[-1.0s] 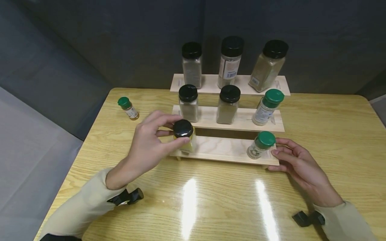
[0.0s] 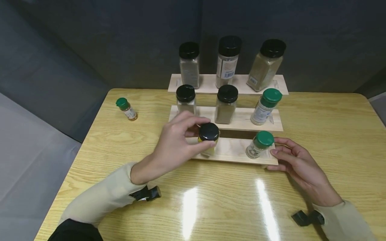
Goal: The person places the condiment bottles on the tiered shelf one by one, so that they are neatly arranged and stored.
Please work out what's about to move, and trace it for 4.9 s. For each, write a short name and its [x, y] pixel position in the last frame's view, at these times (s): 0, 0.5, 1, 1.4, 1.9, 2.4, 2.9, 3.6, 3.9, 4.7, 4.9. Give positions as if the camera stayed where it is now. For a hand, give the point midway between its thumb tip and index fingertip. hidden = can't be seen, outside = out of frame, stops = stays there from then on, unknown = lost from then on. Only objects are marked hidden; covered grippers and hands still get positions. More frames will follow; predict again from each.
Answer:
yellow spice jar with black lid: [209, 139] [215, 139] [219, 140] stops
left hand: [217, 134] [224, 135] [229, 136] [229, 136] [229, 136] [225, 135] [185, 122] [129, 104] [119, 100] [126, 101] [129, 102]

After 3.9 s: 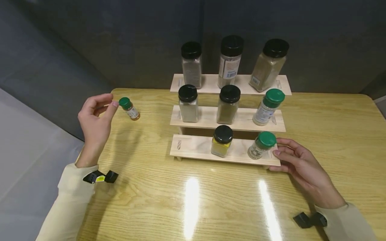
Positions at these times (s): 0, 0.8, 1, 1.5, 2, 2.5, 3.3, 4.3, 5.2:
small spice bottle with green cap: [130, 108] [130, 108] [130, 108] [130, 109] [130, 109] [137, 113] [156, 123] [187, 136] [190, 137]
left hand: [122, 100] [129, 101] [131, 102] [133, 102] [132, 102] [139, 106] [157, 118] [189, 133] [193, 133]

